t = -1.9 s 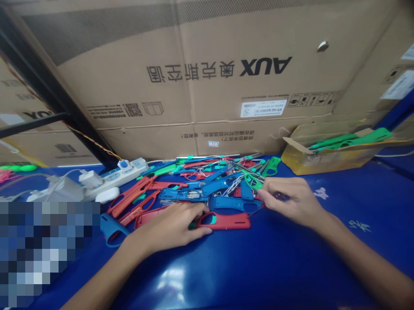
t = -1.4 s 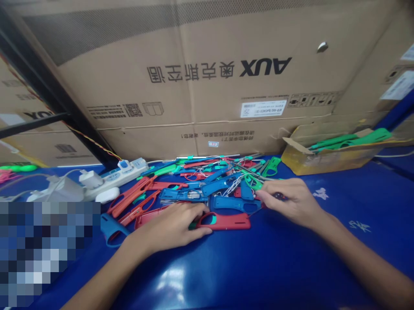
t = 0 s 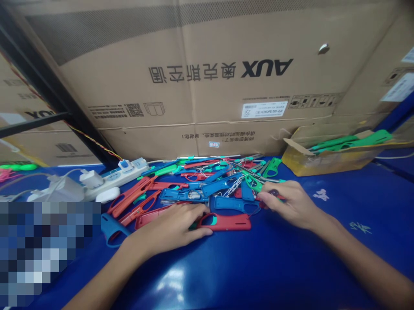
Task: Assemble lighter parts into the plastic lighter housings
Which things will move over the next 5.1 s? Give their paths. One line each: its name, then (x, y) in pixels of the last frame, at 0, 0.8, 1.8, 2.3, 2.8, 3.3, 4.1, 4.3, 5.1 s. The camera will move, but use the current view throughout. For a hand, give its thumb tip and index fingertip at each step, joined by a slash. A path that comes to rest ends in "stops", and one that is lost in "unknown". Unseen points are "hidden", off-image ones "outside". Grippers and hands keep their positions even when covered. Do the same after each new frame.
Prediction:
small translucent dark red fuel tank: (274, 195) (269, 195) (256, 207) (251, 204) (245, 201) (240, 197) (250, 169) (231, 186) (248, 187)
left hand: (211, 232)/(210, 220) (211, 232)/(211, 220) (211, 233)/(209, 222) (211, 233)/(211, 209) (210, 232)/(215, 200) (212, 233)/(215, 204) stops
right hand: (258, 195)/(264, 206) (255, 197)/(264, 210) (243, 208)/(248, 215) (239, 218)/(230, 213) (233, 225)/(225, 214) (238, 208)/(225, 202) (251, 183)/(245, 186) (245, 189)/(241, 192) (243, 203)/(250, 212)

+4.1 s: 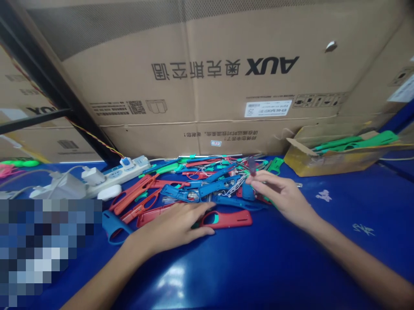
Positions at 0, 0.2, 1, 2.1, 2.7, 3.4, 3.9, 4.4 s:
small translucent dark red fuel tank: (252, 169) (233, 185) (250, 186) (257, 191) stops
right hand: (253, 182)/(246, 185) (247, 189)/(243, 191) (245, 202)/(251, 211) (253, 207)/(247, 167) (261, 190)/(247, 176) (263, 187)/(251, 178) (266, 185)/(250, 180) (265, 184)/(249, 177)

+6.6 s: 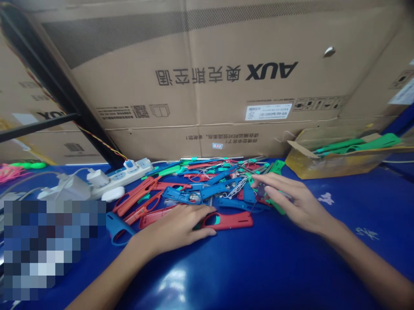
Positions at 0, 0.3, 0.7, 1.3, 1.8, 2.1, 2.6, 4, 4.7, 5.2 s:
red utility lighter with green trigger and metal nozzle: (224, 221) (223, 221) (224, 221) (224, 222) (224, 222) (224, 221) (225, 225) (224, 225) (228, 229) (234, 224)
small translucent dark red fuel tank: (261, 194) (261, 196) (260, 195) (260, 191) (262, 197) (259, 193) (271, 192) (264, 193) (273, 196) (258, 215)
left hand: (214, 233)/(218, 213) (214, 233)/(218, 213) (214, 232)/(218, 213) (214, 233)/(218, 213) (215, 232)/(219, 213) (215, 233)/(218, 213) (214, 233)/(219, 213) (214, 234)/(219, 213) (215, 238)/(218, 224) (219, 237)/(221, 217)
right hand: (266, 191)/(251, 180) (263, 195)/(251, 190) (264, 196)/(250, 188) (266, 191)/(249, 175) (263, 197)/(251, 192) (264, 193)/(248, 180) (260, 199)/(261, 196) (256, 203)/(252, 189) (264, 198)/(252, 192) (245, 230)/(239, 216)

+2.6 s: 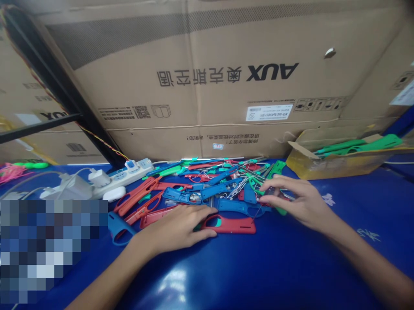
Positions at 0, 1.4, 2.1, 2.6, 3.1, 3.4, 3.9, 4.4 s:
red utility lighter with green trigger and metal nozzle: (226, 226) (225, 225) (229, 230) (235, 224) (238, 213) stops
small translucent dark red fuel tank: (272, 192) (265, 194) (274, 196) (259, 216) (260, 207) hidden hidden hidden
left hand: (215, 234)/(220, 213) (215, 234)/(219, 213) (215, 238)/(219, 224) (220, 237)/(221, 217) (214, 220)/(217, 210) (216, 219)/(218, 209) (220, 220)/(222, 211) (220, 218)/(223, 209)
right hand: (261, 200)/(262, 196) (257, 203)/(253, 189) (265, 198)/(253, 193) (246, 230)/(240, 217) (249, 219)/(252, 216) (250, 222)/(247, 218) (240, 217)/(256, 220) (239, 213)/(255, 220)

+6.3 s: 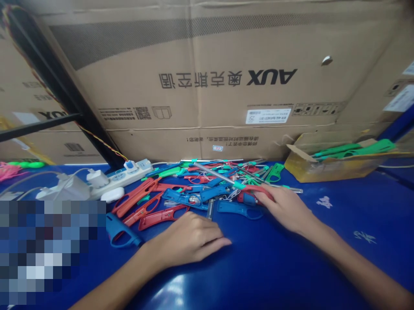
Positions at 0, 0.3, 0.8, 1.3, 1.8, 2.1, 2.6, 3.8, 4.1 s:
red utility lighter with green trigger and metal nozzle: (255, 190) (258, 192) (262, 190) (268, 183) (277, 178) (279, 178) (283, 177) (272, 186) (273, 184)
right hand: (255, 192)/(255, 199) (258, 193)/(252, 195) (264, 189)/(255, 194) (266, 181)/(259, 187) (262, 180)/(275, 198) (263, 188)/(269, 190) (268, 185)/(268, 186) (267, 190)/(270, 195) (268, 190)/(271, 193)

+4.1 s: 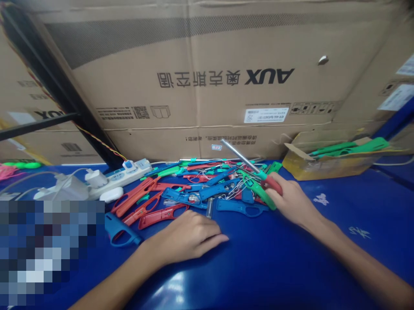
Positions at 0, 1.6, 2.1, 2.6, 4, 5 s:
red utility lighter with green trigger and metal nozzle: (271, 183) hidden hidden (361, 147) stops
small translucent dark red fuel tank: hidden hidden hidden (336, 127) (252, 207) (252, 236)
blue lighter housing half: (180, 198) (180, 198) (180, 198) (180, 198) (192, 195) (224, 272)
red lighter housing half: (159, 216) (159, 216) (159, 216) (159, 216) (189, 212) (174, 260)
left hand: (228, 240)/(218, 244) (229, 245)/(220, 248) (228, 244)/(215, 248) (226, 241)/(212, 245) (198, 190)/(198, 176) (222, 233)/(216, 229)

